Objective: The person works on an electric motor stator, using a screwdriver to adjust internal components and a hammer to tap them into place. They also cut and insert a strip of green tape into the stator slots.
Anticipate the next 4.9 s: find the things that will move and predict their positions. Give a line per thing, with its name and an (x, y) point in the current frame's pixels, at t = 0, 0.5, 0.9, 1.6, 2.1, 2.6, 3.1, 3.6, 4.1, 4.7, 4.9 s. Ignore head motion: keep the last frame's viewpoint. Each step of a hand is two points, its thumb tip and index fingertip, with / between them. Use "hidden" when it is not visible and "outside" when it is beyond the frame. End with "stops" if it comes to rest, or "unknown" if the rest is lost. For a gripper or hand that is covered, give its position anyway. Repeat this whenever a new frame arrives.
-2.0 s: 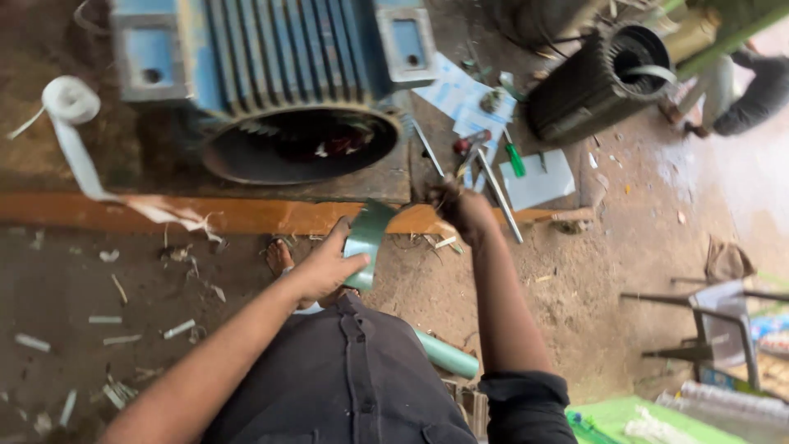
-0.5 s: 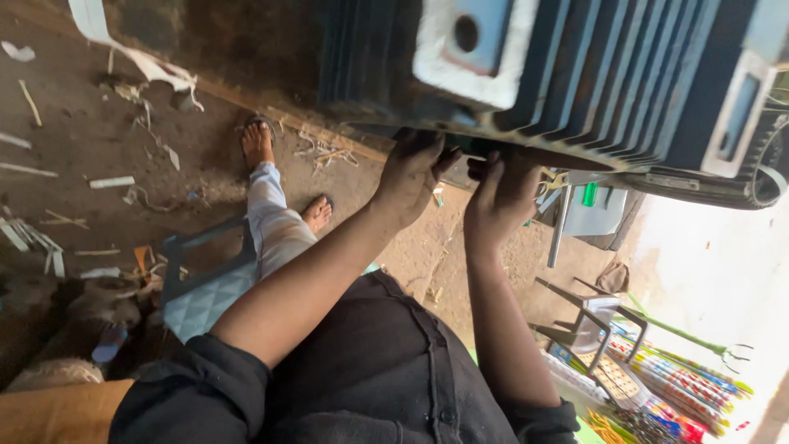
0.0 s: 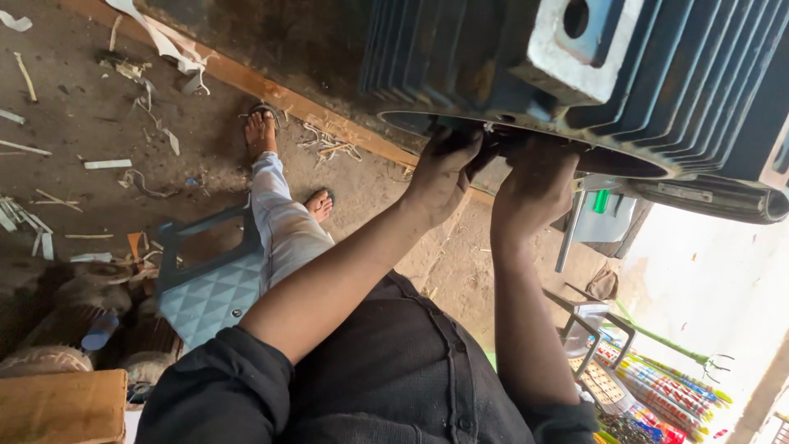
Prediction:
left hand: (476, 139)/(479, 122) (480, 140)/(484, 126) (478, 142)/(482, 127) (473, 146)/(478, 135) (462, 148)/(473, 126) (432, 142)/(450, 134) (462, 143)/(477, 146) (473, 141)/(475, 129) (470, 144)/(467, 131) (475, 142)/(477, 128) (476, 147)/(480, 132)
right hand: (537, 142)/(543, 149) (543, 138)/(553, 138) (545, 140)/(579, 127) (536, 146)/(554, 136) (468, 151)/(469, 153) (436, 138)/(437, 127) (458, 154)/(461, 155) (489, 160)/(501, 145) (507, 161)/(515, 157) (525, 154)/(540, 140) (517, 151)/(528, 147)

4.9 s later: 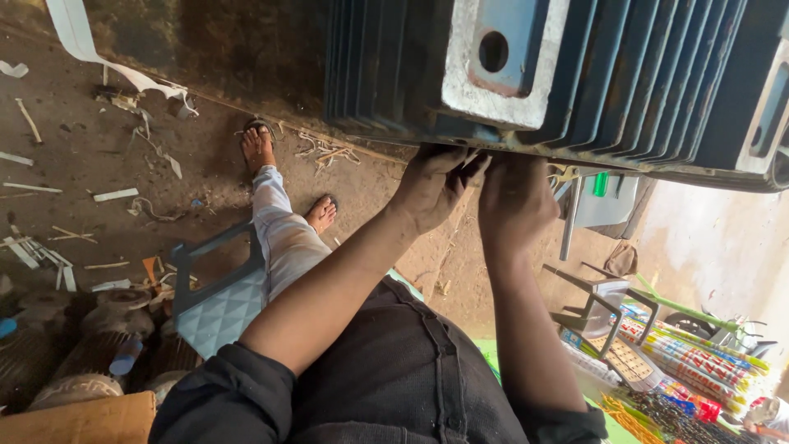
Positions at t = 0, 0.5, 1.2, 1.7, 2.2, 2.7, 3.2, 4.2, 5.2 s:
left hand: (462, 149)/(464, 133) (459, 150)/(465, 120) (468, 143)/(463, 124) (468, 140)/(465, 120) (452, 139)/(454, 129) (446, 137)/(454, 124) (454, 135)/(454, 120) (456, 128)/(451, 115) (464, 133)/(476, 112)
right hand: (501, 151)/(511, 147) (469, 135)/(480, 112) (514, 149)/(525, 154) (531, 133)/(540, 128) (530, 139)/(546, 125) (455, 130)/(464, 108) (489, 157)/(491, 157) (532, 139)/(532, 131) (531, 141)/(533, 126)

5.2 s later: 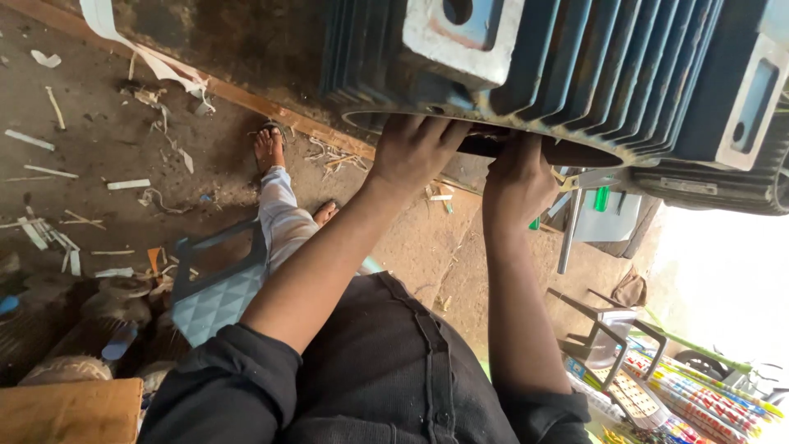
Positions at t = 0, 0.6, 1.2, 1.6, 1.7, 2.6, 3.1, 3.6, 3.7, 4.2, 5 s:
left hand: (457, 130)/(469, 108) (438, 137)/(437, 137) (430, 126)/(432, 124) (431, 128)/(434, 122) (432, 128)/(437, 120) (437, 126)/(436, 117) (432, 120)/(430, 120) (436, 147)/(413, 117) (446, 155)/(436, 115) (449, 136)/(465, 106) (414, 142)/(414, 120)
right hand: (522, 139)/(524, 124) (517, 139)/(513, 140) (510, 148)/(511, 140) (462, 147)/(469, 145) (454, 135)/(466, 121) (459, 124)/(471, 105) (471, 138)/(485, 134) (467, 135)/(481, 132) (475, 145)/(487, 132) (522, 130)/(531, 134) (480, 159)/(481, 148)

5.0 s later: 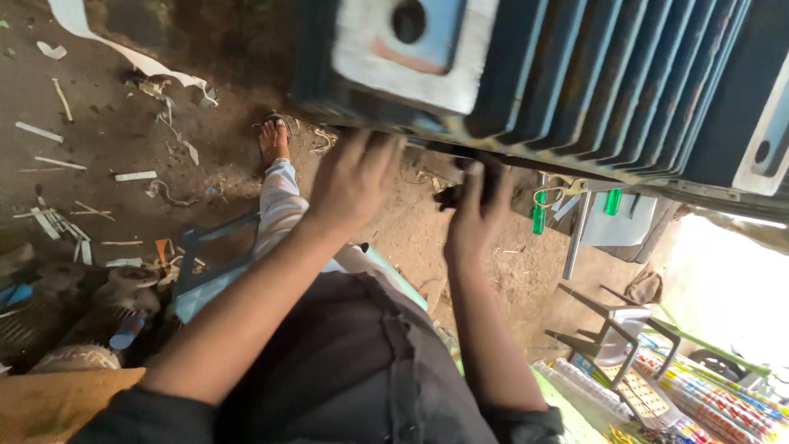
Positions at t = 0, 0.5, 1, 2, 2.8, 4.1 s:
left hand: (403, 148)/(402, 124) (415, 141)/(399, 138) (406, 160)/(390, 149) (391, 164)/(383, 137) (439, 125)/(446, 84) (462, 150)/(473, 122)
right hand: (475, 166)/(476, 153) (438, 151)/(426, 156) (387, 181)/(394, 162) (407, 162)/(417, 147) (506, 175)/(514, 167) (532, 140)/(555, 139)

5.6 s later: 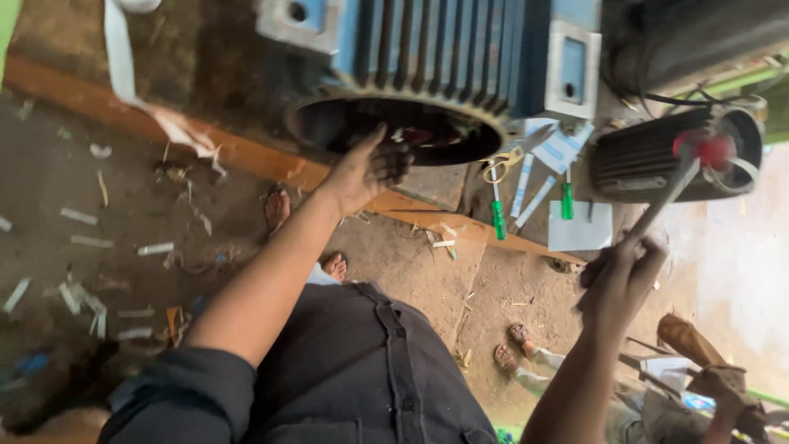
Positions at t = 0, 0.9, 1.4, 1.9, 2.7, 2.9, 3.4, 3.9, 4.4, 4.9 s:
red-faced mallet with metal handle: (663, 200) (370, 239) (426, 171) (402, 167) (434, 164) (451, 173) (402, 237) (402, 244) (429, 170) (391, 218)
left hand: (381, 126)/(404, 147) (402, 132)/(414, 146) (403, 138)/(411, 143) (401, 145)/(412, 142) (401, 138)/(412, 149) (400, 138)/(414, 150) (404, 134)/(412, 145) (404, 132)/(411, 144) (399, 141)/(406, 139) (402, 135)/(409, 148)
right hand: (620, 242)/(618, 241) (416, 258)/(394, 241) (432, 217)/(422, 180) (432, 213)/(407, 173) (450, 219)/(431, 175) (455, 228)/(436, 188) (430, 267)/(416, 240) (422, 244)/(415, 242) (443, 227)/(432, 189) (432, 234)/(413, 216)

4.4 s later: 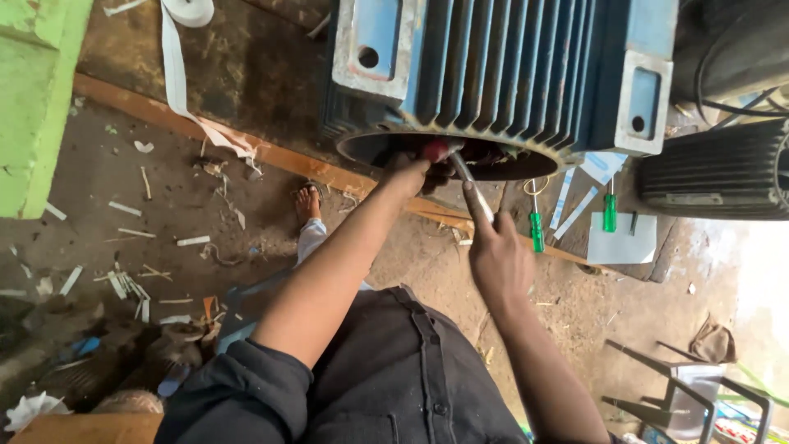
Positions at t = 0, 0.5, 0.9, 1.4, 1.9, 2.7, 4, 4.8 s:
red-faced mallet with metal handle: (466, 181) (428, 229) (465, 192) (499, 216) (426, 178) (475, 186) (457, 234) (491, 282)
left hand: (435, 148)/(441, 145) (439, 142)/(445, 155) (435, 143)/(441, 156) (409, 134)/(417, 152) (408, 151)/(407, 162) (422, 131)/(426, 160) (425, 132)/(417, 154) (442, 172)/(430, 146)
right hand: (478, 237)/(468, 201) (467, 245)/(450, 228) (476, 235)/(474, 202) (483, 241)/(492, 212) (440, 223)/(438, 183) (491, 248)/(473, 221) (474, 252)/(463, 232) (496, 320)/(500, 293)

